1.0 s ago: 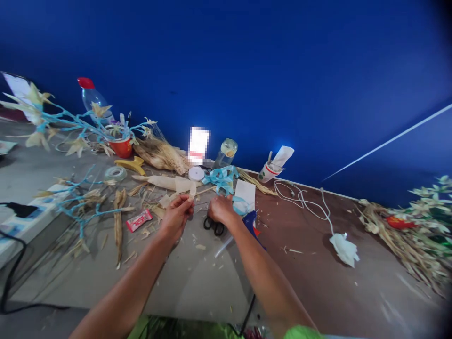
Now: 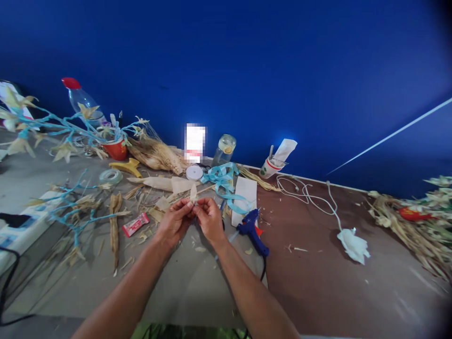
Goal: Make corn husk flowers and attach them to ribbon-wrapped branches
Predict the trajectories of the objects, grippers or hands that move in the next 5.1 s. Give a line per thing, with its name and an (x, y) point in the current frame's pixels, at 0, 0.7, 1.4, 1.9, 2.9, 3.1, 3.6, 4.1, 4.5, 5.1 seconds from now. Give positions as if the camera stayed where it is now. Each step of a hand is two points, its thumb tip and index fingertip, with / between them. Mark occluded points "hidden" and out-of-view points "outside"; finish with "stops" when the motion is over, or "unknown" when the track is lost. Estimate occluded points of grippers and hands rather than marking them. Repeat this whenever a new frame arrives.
small pale corn husk petal: (194, 194) (202, 197) (205, 197) (204, 199) (195, 196) (191, 192) (192, 195) (191, 195) (195, 195) (191, 192)
blue hot glue gun: (251, 228) (251, 228) (251, 228) (251, 228) (251, 228) (251, 228) (249, 226) (268, 215) (228, 208) (221, 214)
left hand: (194, 204)/(191, 203) (199, 205)/(197, 207) (204, 208)/(203, 211) (204, 208)/(201, 212) (197, 204)/(195, 205) (194, 202)/(191, 203) (196, 203)/(193, 207) (195, 203)/(192, 207) (198, 203)/(195, 208) (194, 200)/(191, 204)
right hand: (194, 206)/(199, 203) (206, 201)/(206, 203) (204, 203)/(202, 207) (206, 200)/(204, 204) (221, 197)/(218, 198) (240, 212)/(238, 211) (250, 236)/(254, 224) (266, 224)/(254, 214) (223, 216)/(215, 213) (214, 223)/(210, 221)

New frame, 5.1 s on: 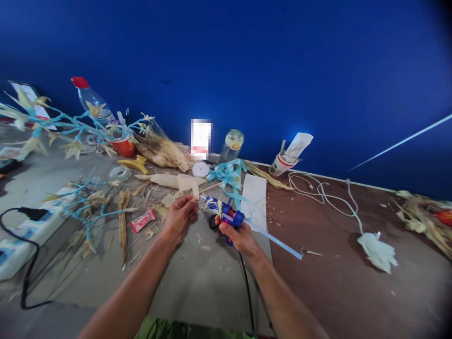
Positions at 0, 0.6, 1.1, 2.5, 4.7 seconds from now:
blue hot glue gun: (227, 214) (224, 214) (224, 214) (216, 219) hidden
right hand: (219, 223)/(216, 220) (218, 223)/(214, 220) (218, 222)/(215, 221) (212, 228)/(218, 228) unknown

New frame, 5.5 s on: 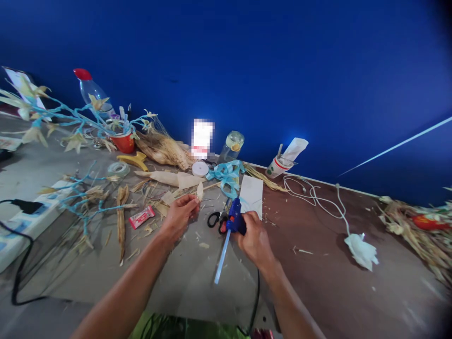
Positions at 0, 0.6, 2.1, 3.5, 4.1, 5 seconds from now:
small pale corn husk petal: (200, 192) (206, 195) (225, 191) (216, 196) (218, 196) (216, 198)
blue hot glue gun: (235, 217) (234, 225) (229, 228) stops
left hand: (201, 198)/(197, 204) (205, 202)/(203, 209) (210, 208)/(208, 209) (209, 206)/(206, 209) (210, 208)/(207, 211) (209, 207)/(209, 205)
right hand: (237, 229)/(237, 222) (237, 212)/(232, 205) (224, 196)/(225, 201) (213, 200)/(216, 206) (216, 198)/(219, 206) (214, 203)/(217, 208)

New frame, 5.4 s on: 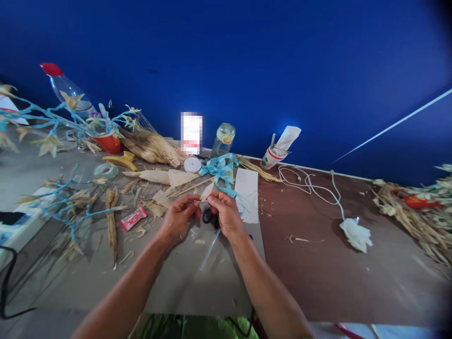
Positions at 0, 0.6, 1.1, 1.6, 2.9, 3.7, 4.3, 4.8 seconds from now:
left hand: (201, 202)/(201, 200) (201, 208)/(202, 208) (203, 209)/(204, 209) (202, 203)/(201, 201) (202, 202)/(200, 200) (203, 203)/(202, 202) stops

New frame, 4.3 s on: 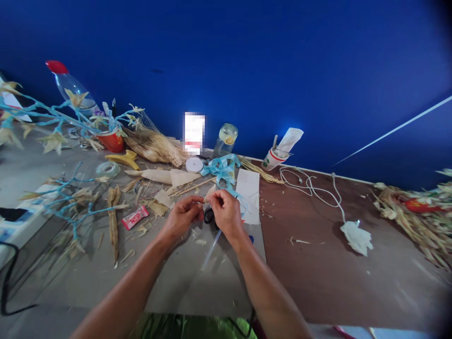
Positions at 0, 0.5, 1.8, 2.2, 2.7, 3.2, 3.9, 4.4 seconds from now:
left hand: (206, 204)/(205, 203) (206, 205)/(206, 204) (202, 205)/(204, 202) (200, 201)/(199, 206) (195, 203)/(200, 204) (201, 208)/(204, 206) (196, 202)/(200, 204) (196, 204)/(200, 205)
right hand: (209, 197)/(209, 201) (209, 196)/(209, 201) (206, 201)/(208, 205) (203, 203)/(205, 208) (200, 204)/(201, 208) (205, 203)/(203, 207) (203, 203)/(204, 203) (207, 196)/(209, 202)

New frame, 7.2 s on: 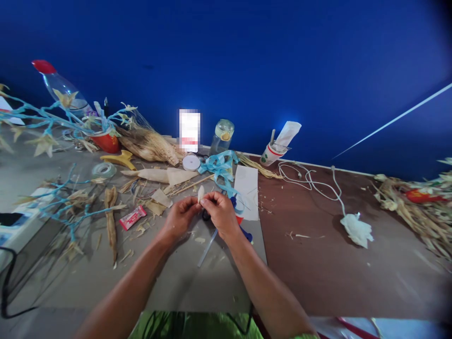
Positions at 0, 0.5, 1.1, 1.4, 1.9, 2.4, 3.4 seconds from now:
left hand: (205, 205)/(202, 208) (203, 203)/(199, 207) (200, 203)/(200, 207) (196, 201)/(198, 207) (195, 201)/(198, 207) (199, 204)/(201, 208) (196, 201)/(198, 206)
right hand: (202, 199)/(203, 202) (203, 199)/(201, 199) (206, 196)/(205, 197) (203, 197)/(204, 203) (212, 192)/(213, 197) (203, 202)/(200, 201) (204, 199)/(203, 202)

